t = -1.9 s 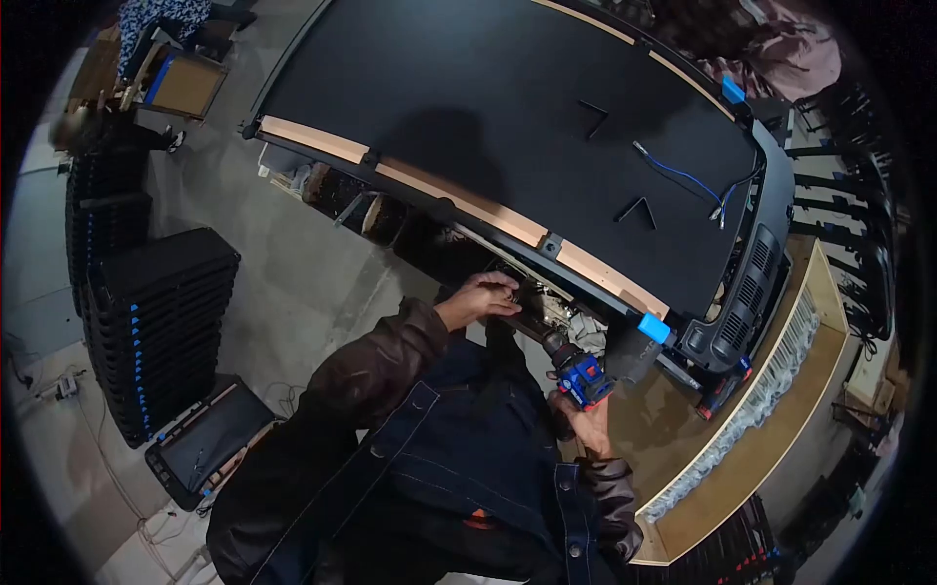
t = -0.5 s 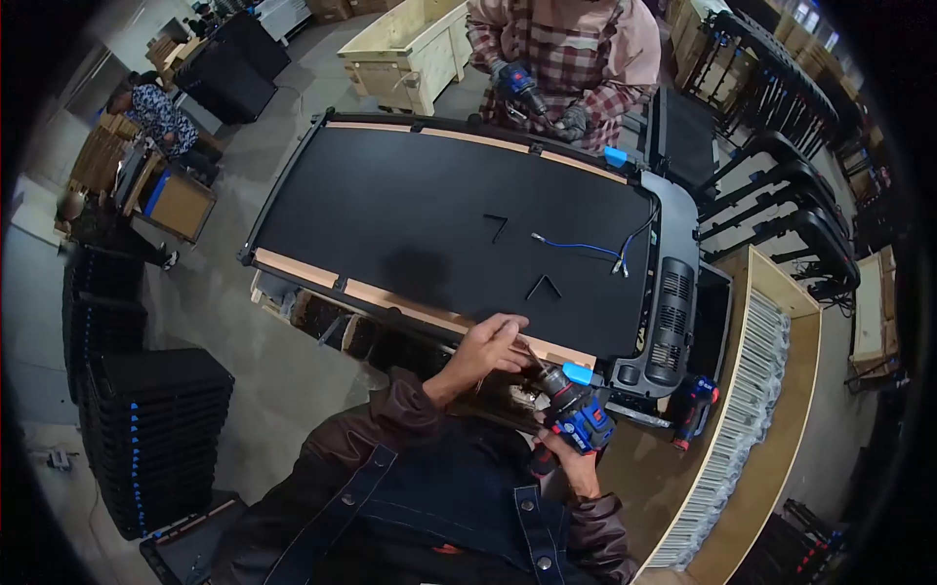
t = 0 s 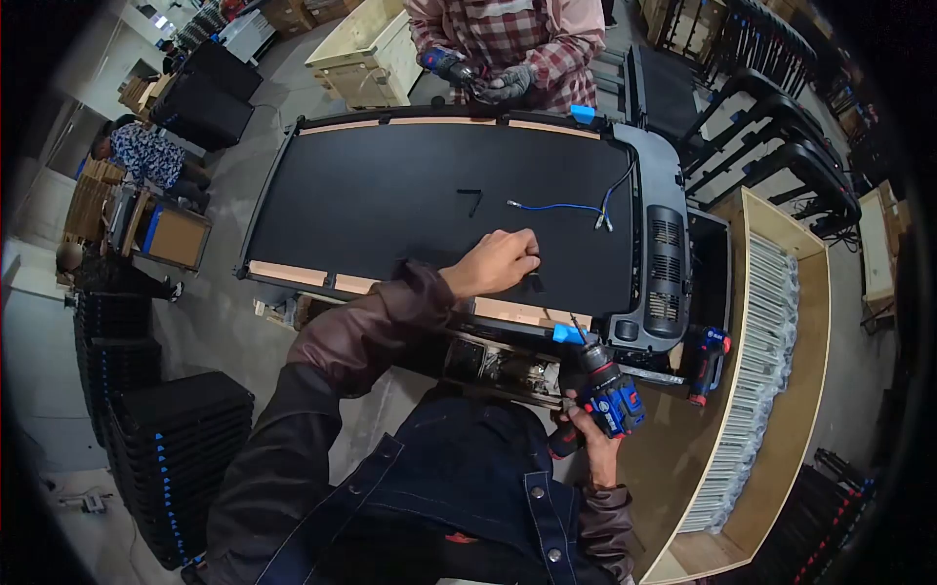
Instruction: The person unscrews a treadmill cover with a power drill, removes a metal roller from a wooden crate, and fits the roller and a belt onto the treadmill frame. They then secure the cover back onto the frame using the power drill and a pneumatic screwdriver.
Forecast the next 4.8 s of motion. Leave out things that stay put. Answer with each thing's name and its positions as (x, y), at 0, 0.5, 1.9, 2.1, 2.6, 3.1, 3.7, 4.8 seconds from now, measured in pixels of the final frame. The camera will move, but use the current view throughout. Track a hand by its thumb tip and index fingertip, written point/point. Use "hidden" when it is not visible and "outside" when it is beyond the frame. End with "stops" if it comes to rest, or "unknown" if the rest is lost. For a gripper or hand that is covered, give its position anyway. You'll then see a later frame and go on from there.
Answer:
blue and red cordless drill: (611, 398) (598, 392) (567, 340) (557, 325) (559, 313) (546, 301) (538, 411) (545, 403)
small black L-shaped bracket: (533, 279) (507, 306) hidden hidden hidden hidden (519, 307) (519, 307)
left hand: (531, 261)/(525, 256) (496, 304)/(485, 306) (512, 295)/(516, 290) (513, 297)/(514, 295) (516, 298)/(514, 293) (504, 300)/(507, 294) (468, 367)/(467, 361) (472, 351)/(482, 358)
right hand: (573, 412)/(582, 390) (567, 413)/(572, 388) (549, 376)/(548, 353) (554, 359)/(553, 335) (561, 343)/(560, 320) (555, 338)/(562, 314) (519, 436)/(521, 417) (522, 426)/(525, 408)

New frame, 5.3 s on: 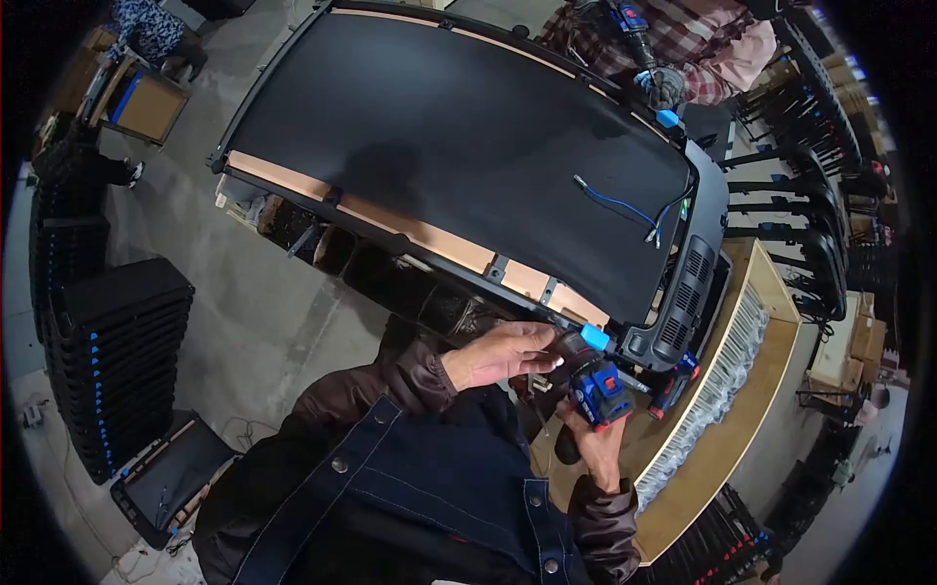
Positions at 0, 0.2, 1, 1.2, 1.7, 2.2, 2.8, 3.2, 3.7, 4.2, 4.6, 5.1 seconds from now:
blue and red cordless drill: (597, 389) (597, 363) (606, 347) (602, 398) (515, 355) (499, 336) hidden hidden hidden hidden hidden hidden
assembled treadmill base with motor cover: (476, 168) (476, 168) (476, 168) (476, 168) (476, 168) (476, 168) (478, 161) (396, 126) (299, 66) (174, 173) (139, 130) (134, 175)
left hand: (546, 328)/(559, 336) (553, 327)/(563, 335) (512, 317)/(524, 306) (450, 304)/(462, 296) (366, 233)/(376, 214) (365, 231)/(383, 208) (385, 229)/(393, 225) (178, 197)/(156, 151) (40, 307)/(35, 235) (54, 272)/(66, 269) (66, 245)/(73, 246) (107, 236)/(109, 235)
right hand: (563, 407)/(573, 391) (570, 386)/(576, 358) (590, 363)/(596, 335) (565, 397)/(574, 368) (491, 361)/(510, 344) (484, 328)/(490, 327) (491, 290)/(494, 289) (497, 201)/(497, 198) (298, 101)/(302, 97) (147, 123)/(154, 118) (146, 85)/(149, 83) (109, 98)/(106, 112)

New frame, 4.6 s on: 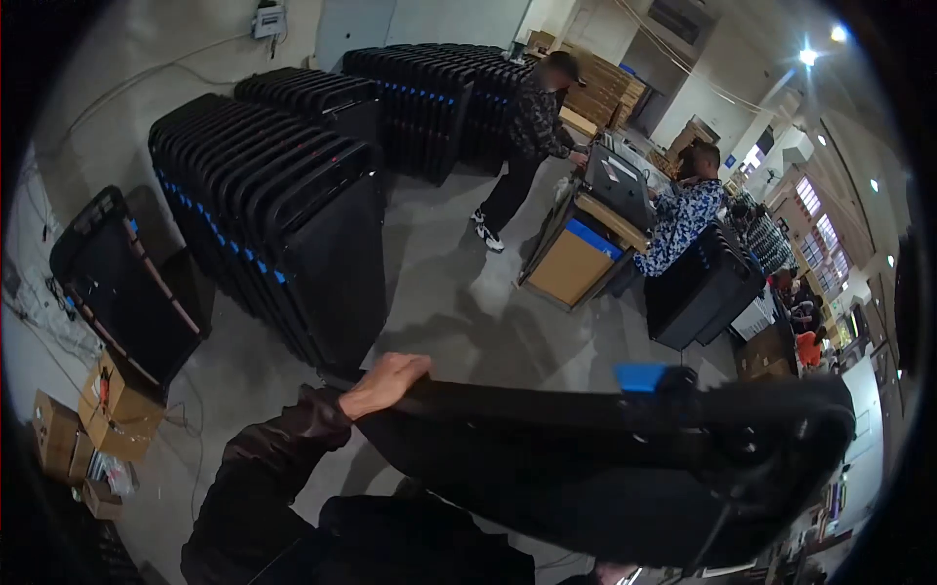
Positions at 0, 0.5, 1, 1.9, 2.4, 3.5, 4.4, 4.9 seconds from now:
assembled treadmill base with motor cover: (578, 468) (500, 377) (567, 326) (581, 269) (577, 257) stops
left hand: (427, 363)/(419, 379) (422, 304)/(423, 305) (514, 259)/(516, 265) (537, 225)/(544, 225) (540, 250)/(536, 255) (450, 486)/(446, 480) outside outside
right hand: (641, 523)/(642, 513) (638, 323)/(619, 325) (656, 273)/(642, 276) (641, 272)/(635, 275) (527, 360)/(528, 361) (335, 459)/(335, 463) outside outside

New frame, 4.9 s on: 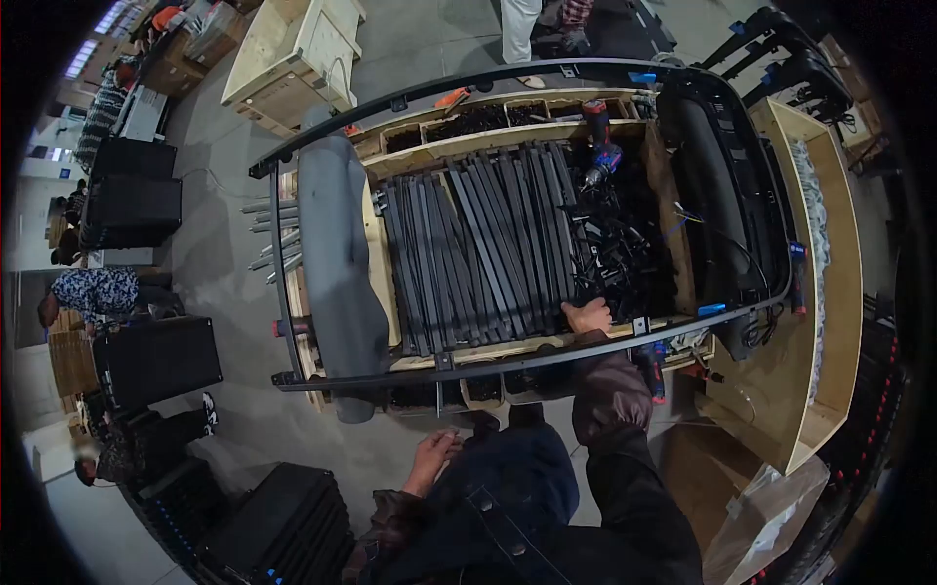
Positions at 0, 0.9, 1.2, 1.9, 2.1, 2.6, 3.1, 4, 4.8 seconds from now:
black metal bar: hidden (558, 240) (542, 253) (503, 389) (482, 450) (446, 522) (403, 517) (391, 306) (411, 296)
black metal bar: hidden (567, 244) (552, 263) (607, 369) (592, 414) (627, 484) (658, 337) (628, 217) (628, 243)
left hand: (451, 434)/(457, 433) (562, 283)/(573, 293) (553, 318)/(552, 322) (494, 423)/(498, 427) (478, 469)/(484, 468) (403, 544)/(416, 545) (397, 517)/(411, 489) (401, 324)/(392, 295) (435, 315)/(443, 316)
right hand: (566, 305)/(596, 304) (558, 314)/(549, 318) (547, 352)/(534, 356) (611, 418)/(589, 421) (597, 465)/(590, 465) (650, 561)/(639, 560) (668, 387)/(670, 345) (644, 279)/(647, 245) (637, 297)/(629, 270)

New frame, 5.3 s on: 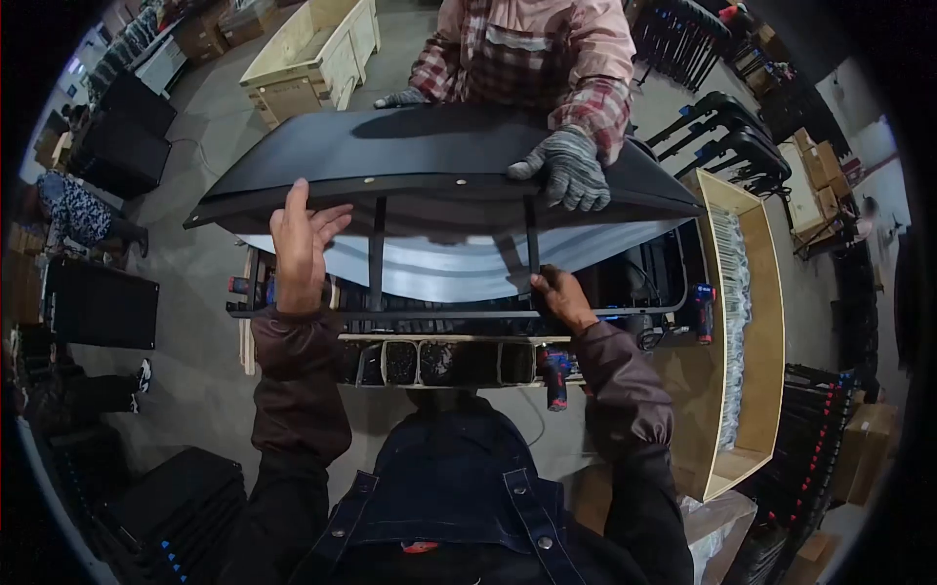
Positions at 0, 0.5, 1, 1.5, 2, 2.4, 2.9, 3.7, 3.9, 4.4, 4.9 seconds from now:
black metal bar: (533, 249) (536, 298) hidden hidden hidden hidden hidden hidden hidden hidden hidden
black running board with belt: (447, 168) (454, 205) (445, 215) (445, 214) (449, 217) (460, 226) (440, 243) (433, 218) stops
orange pneumatic screwdriver: hidden hidden hidden hidden hidden hidden hidden (616, 440) (613, 435) (590, 435) (572, 408)
left hand: (298, 181)/(325, 188) (329, 278)/(345, 277) (323, 296)/(337, 298) (307, 325)/(318, 333) (321, 298)/(327, 291) (320, 298)/(331, 292) (327, 300)/(349, 301) (349, 371)/(344, 368) (353, 371)/(349, 369) (344, 366)/(339, 363) (352, 363)/(358, 369)
right hand: (533, 278)/(535, 274) (675, 268)/(658, 273) (636, 293)/(637, 288) (630, 298)/(642, 283) (633, 296)/(635, 285) (603, 379)/(601, 375) (593, 390)/(595, 388) (635, 428)/(618, 414) (618, 419)/(607, 397) (575, 430)/(587, 399) (566, 400)/(573, 372)

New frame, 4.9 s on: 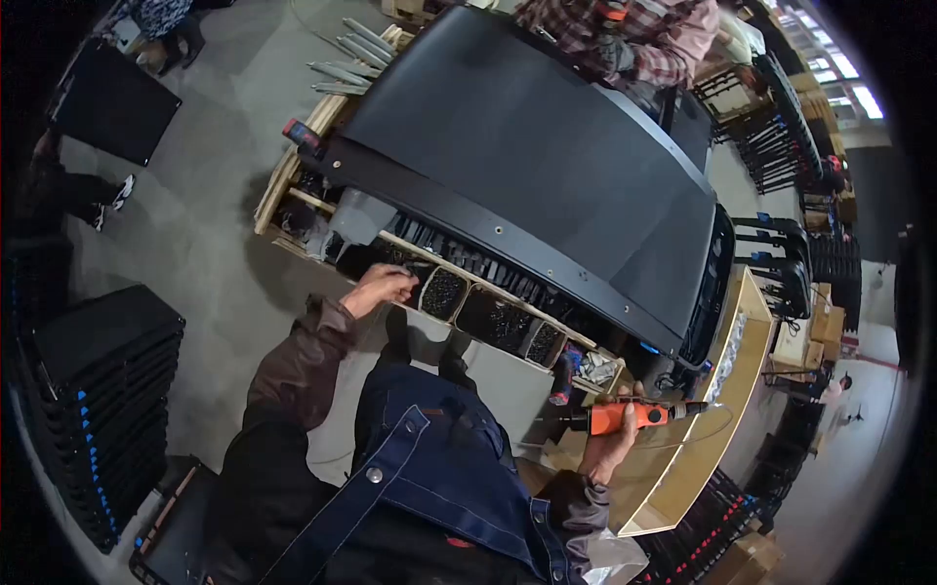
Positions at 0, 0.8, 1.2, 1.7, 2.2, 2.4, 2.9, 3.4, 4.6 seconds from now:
orange pneumatic screwdriver: (622, 417) (694, 379) (694, 375) (720, 351) (714, 309) (701, 312) (686, 328) (680, 336) (680, 336)
left hand: (413, 277)/(414, 285) (621, 359)/(625, 356) (642, 360)/(642, 355) (643, 314)/(652, 322) (601, 283)/(594, 286) (599, 283)/(588, 283) (544, 315)/(536, 309) (403, 278)/(396, 259) (526, 341)/(533, 329)
right hand: (634, 409)/(640, 386) (710, 372)/(707, 357) (704, 364)/(699, 355) (716, 337)/(724, 327) (676, 305)/(690, 283) (660, 311)/(673, 289) (646, 331)/(661, 316) (455, 312)/(457, 306) (540, 346)/(549, 337)

